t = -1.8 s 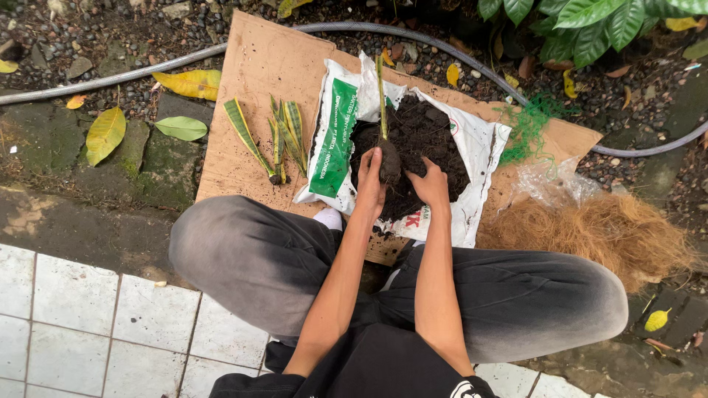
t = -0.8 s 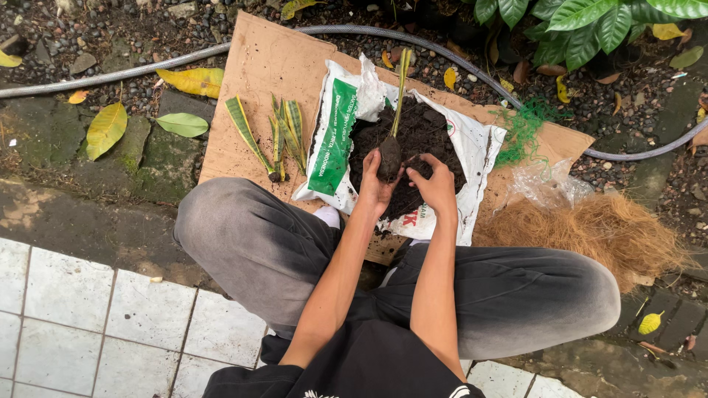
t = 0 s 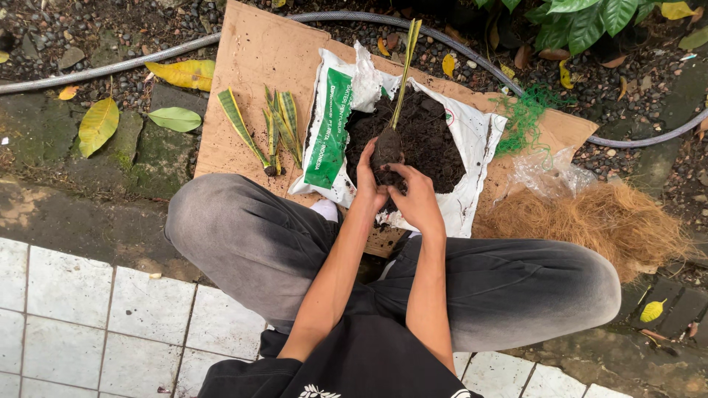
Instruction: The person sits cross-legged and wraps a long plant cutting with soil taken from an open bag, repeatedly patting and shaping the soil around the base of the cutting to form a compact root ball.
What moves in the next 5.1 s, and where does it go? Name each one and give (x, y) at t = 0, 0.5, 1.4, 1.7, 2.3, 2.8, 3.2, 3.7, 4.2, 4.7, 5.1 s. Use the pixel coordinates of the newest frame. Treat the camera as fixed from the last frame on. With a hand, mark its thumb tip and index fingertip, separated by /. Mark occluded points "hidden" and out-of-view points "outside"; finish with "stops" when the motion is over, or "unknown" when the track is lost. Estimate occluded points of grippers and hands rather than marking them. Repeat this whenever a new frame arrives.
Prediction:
snake plant cutting with soil root ball: (388, 142) (389, 143) (389, 144) (388, 147) (404, 160) (406, 159) (415, 162) (412, 161) (407, 162) (396, 166) (404, 157)
left hand: (372, 146)/(382, 139) (372, 145)/(382, 139) (370, 145)/(383, 142) (370, 146)/(380, 144) (390, 155)/(386, 158) (398, 155)/(391, 140) (396, 138)/(399, 134) (394, 137)/(394, 133) (403, 142)/(398, 136) (404, 152)/(406, 159) (409, 161)/(414, 165)
right hand: (388, 185)/(388, 162) (385, 183)/(392, 171) (389, 176)/(391, 167) (406, 166)/(409, 159) (417, 151)/(397, 153) (405, 156)/(393, 157) (426, 153)/(413, 158) (438, 152)/(410, 160) (429, 150)/(402, 145) (438, 156)/(426, 147) (425, 150)/(421, 145)

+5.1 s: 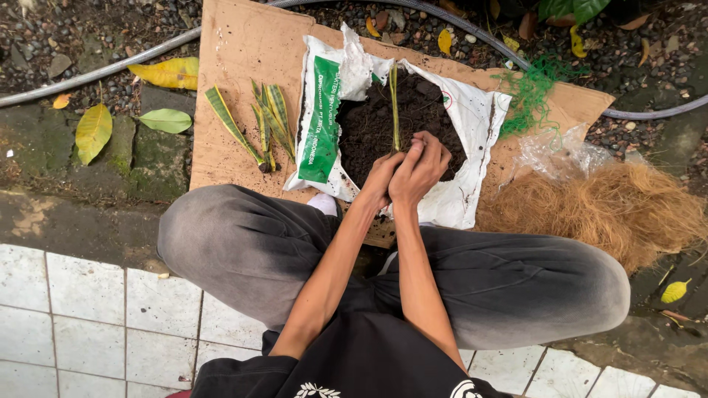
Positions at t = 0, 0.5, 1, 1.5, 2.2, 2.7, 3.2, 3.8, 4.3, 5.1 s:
snake plant cutting with soil root ball: (397, 150) (387, 145) (395, 165) (389, 163) (413, 177) (398, 142) (361, 141) (355, 138) (372, 135) (380, 140)
left hand: (404, 153)/(410, 156) (398, 138)/(396, 135) (414, 160)/(410, 163) (405, 154)/(403, 156) (419, 172)/(410, 173) (417, 155)/(390, 131) (380, 145)/(367, 137) (364, 137)/(351, 127) (367, 136)/(363, 125) (381, 143)/(376, 131)
right hand: (418, 145)/(415, 138) (438, 155)/(416, 144) (414, 154)/(397, 153) (418, 153)/(392, 150) (414, 144)/(409, 147) (427, 146)/(400, 126) (394, 152)/(431, 129) (367, 182)/(390, 156) (394, 161)/(400, 150) (409, 153)/(410, 149)

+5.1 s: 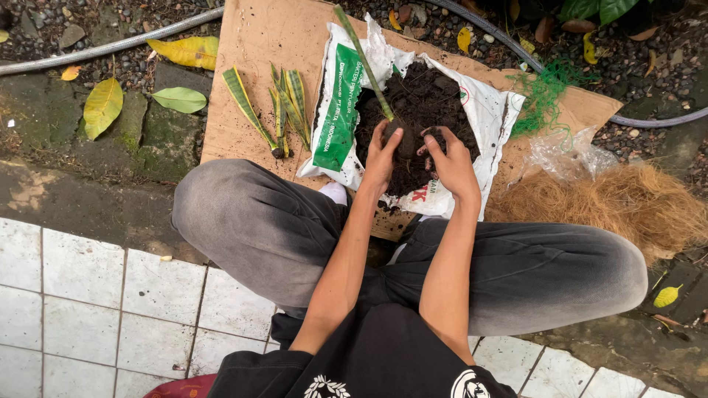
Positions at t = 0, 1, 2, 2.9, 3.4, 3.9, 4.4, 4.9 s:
left hand: (398, 131)/(392, 120) (387, 130)/(400, 126) (383, 128)/(398, 119) (381, 126)/(391, 115) (382, 128)/(393, 116) (368, 126)/(389, 129) stops
right hand: (428, 138)/(428, 136) (399, 145)/(399, 136) (401, 153)/(412, 146) (397, 172)/(402, 161) (400, 172)/(401, 154) (396, 165)/(400, 160) (400, 172)/(402, 164) (419, 161)/(425, 154)

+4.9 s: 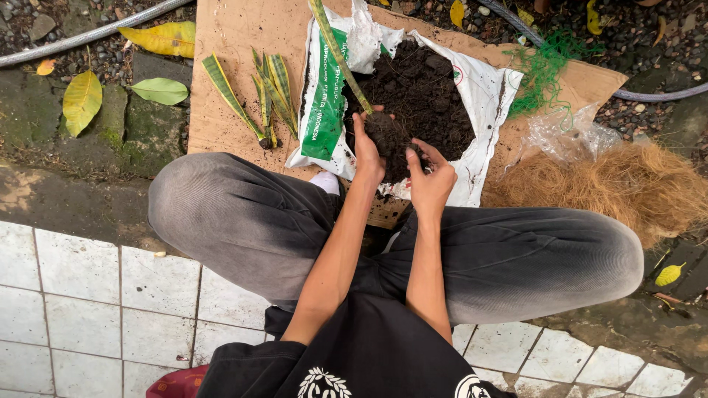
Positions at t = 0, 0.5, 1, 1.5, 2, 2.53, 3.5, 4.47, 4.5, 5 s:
snake plant cutting with soil root ball: (378, 125) (386, 124) (390, 124) (391, 126) (398, 127) (408, 141) (415, 148) (404, 146) (406, 146) (399, 146)
left hand: (354, 114)/(380, 110) (367, 112)/(389, 103) (374, 115)/(394, 116) (380, 119)/(399, 120) (379, 116)/(398, 113) (426, 133)/(416, 131) (432, 144)/(432, 147) (425, 139)/(418, 137) (425, 140)/(418, 137) (417, 136)/(410, 141)
right hand: (410, 150)/(417, 142) (407, 144)/(418, 124) (399, 142)/(403, 123) (403, 142)/(397, 133) (429, 138)/(419, 119) (445, 138)/(409, 134) (459, 141)/(440, 122) (430, 144)/(406, 144) (431, 142)/(406, 146) (425, 144)/(400, 148)

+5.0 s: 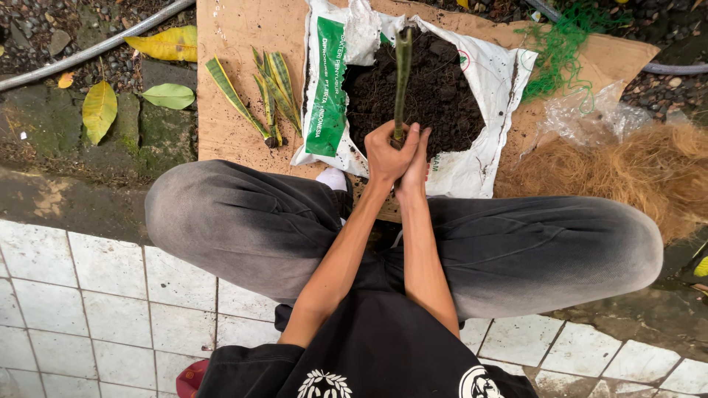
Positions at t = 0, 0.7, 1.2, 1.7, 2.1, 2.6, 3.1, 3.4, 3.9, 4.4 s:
snake plant cutting with soil root ball: (398, 136) (429, 162) (395, 117) (364, 118) (375, 113) (376, 113) (377, 103) (386, 98) stops
left hand: (414, 126)/(408, 131) (441, 164)/(426, 160) (414, 114)/(406, 96) (380, 114)/(373, 114) (371, 110)/(367, 98) (362, 111)/(367, 94) (361, 105)/(371, 94) (370, 107)/(375, 97) stops
right hand: (427, 132)/(401, 138) (450, 130)/(422, 132) (450, 124)/(425, 109) (438, 104)/(450, 97) (378, 139)/(405, 95) (404, 142)/(402, 121) (404, 115)/(412, 106) (403, 123)/(407, 112) (370, 160)/(366, 140) (377, 158)/(376, 143)

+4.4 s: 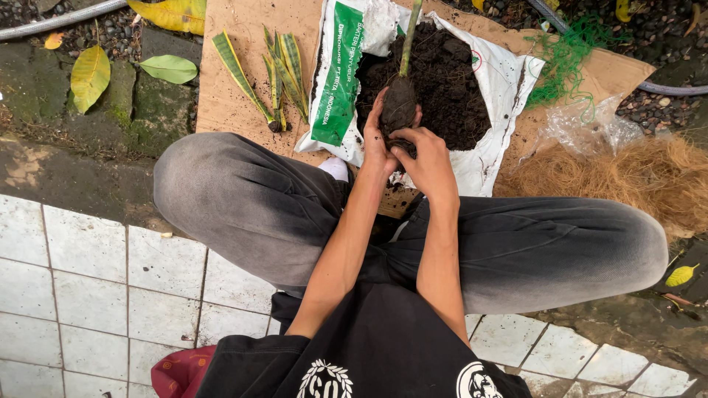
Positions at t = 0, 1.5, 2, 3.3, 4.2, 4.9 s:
snake plant cutting with soil root ball: (400, 94) (399, 99) (400, 99) (402, 104) (398, 108) (407, 116)
left hand: (382, 103)/(391, 87) (381, 110)/(397, 90) (380, 109)/(404, 100) (377, 105)/(397, 104) (361, 103)/(391, 96) (376, 103)/(403, 104)
right hand: (394, 150)/(394, 134) (393, 148)/(396, 135) (404, 131)/(399, 124) (430, 104)/(431, 86) (435, 123)/(412, 107) (451, 121)/(418, 103)

